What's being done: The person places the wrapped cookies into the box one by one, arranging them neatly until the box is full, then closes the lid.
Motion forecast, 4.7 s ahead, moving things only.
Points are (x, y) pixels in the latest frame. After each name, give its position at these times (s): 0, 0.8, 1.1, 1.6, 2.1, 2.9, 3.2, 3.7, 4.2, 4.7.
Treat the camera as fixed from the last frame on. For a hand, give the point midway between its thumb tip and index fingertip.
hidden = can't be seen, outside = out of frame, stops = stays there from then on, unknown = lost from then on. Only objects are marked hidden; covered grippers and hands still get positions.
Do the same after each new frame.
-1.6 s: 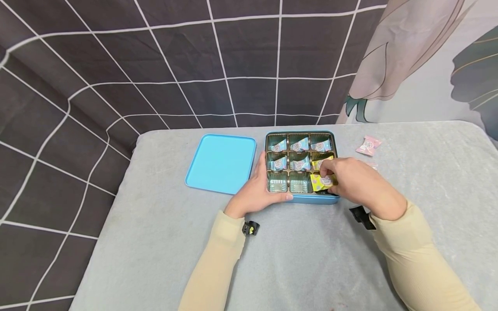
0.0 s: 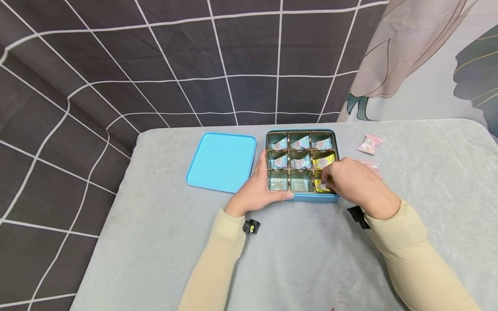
right hand: (331, 186) (335, 181) (336, 177) (336, 171) (350, 157) (362, 150) (368, 149) (373, 147) (368, 149) (367, 154)

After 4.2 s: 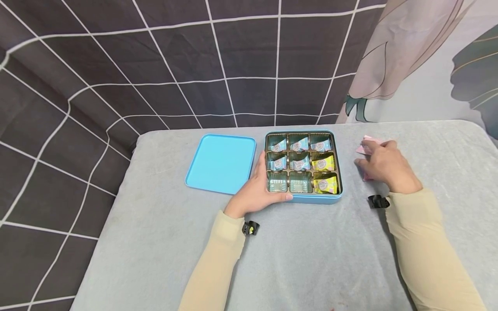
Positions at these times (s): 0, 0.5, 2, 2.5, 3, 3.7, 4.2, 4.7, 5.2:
pink wrapped cookie: (367, 145) (368, 144) (366, 152) (365, 152) (363, 149) (359, 146) (353, 148) (342, 154) (332, 160)
right hand: (366, 150) (366, 155) (374, 157) (373, 155) (369, 152) (366, 149) (359, 150) (348, 157) (337, 163)

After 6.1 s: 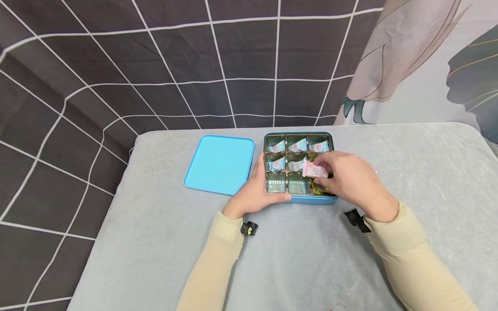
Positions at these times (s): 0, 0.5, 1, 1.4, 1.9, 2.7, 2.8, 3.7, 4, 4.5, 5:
pink wrapped cookie: (315, 170) (306, 180) (301, 182) (299, 183) stops
right hand: (319, 174) (309, 182) (306, 184) (306, 183) (303, 185) (302, 185) (302, 184) (304, 179) stops

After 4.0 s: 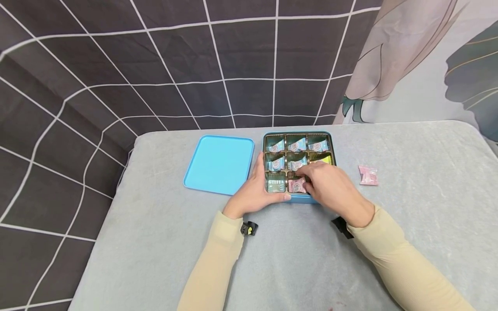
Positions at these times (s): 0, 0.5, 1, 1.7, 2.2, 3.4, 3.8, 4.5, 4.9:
pink wrapped cookie: (368, 175) (368, 175) (368, 175) hidden hidden (370, 177) (369, 174) (368, 167) (367, 165)
right hand: (305, 179) (304, 179) (304, 177) (337, 163) (361, 165) (370, 183) (372, 180) (375, 168) (375, 165)

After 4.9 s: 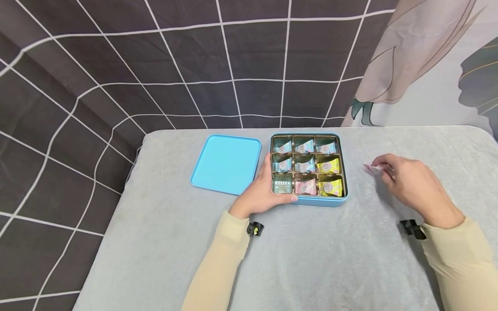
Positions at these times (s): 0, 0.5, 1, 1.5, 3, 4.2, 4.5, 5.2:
pink wrapped cookie: (376, 168) (374, 169) (374, 169) (375, 159) (345, 169) (323, 171) (313, 172) (298, 179)
right hand: (384, 169) (383, 169) (384, 168) (383, 161) (353, 172) (329, 173) (318, 176) (302, 181)

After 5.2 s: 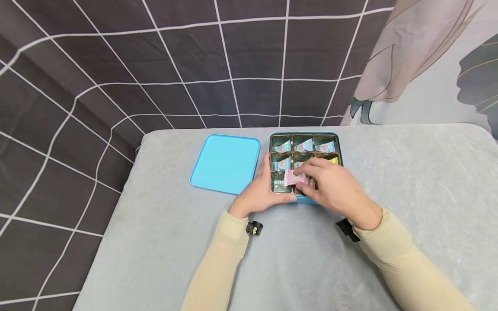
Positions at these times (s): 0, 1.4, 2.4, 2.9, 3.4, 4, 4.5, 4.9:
pink wrapped cookie: (296, 178) (282, 185) stops
right hand: (301, 180) (284, 186) (286, 183) (285, 183) (286, 181) (274, 173) (254, 181) (235, 199)

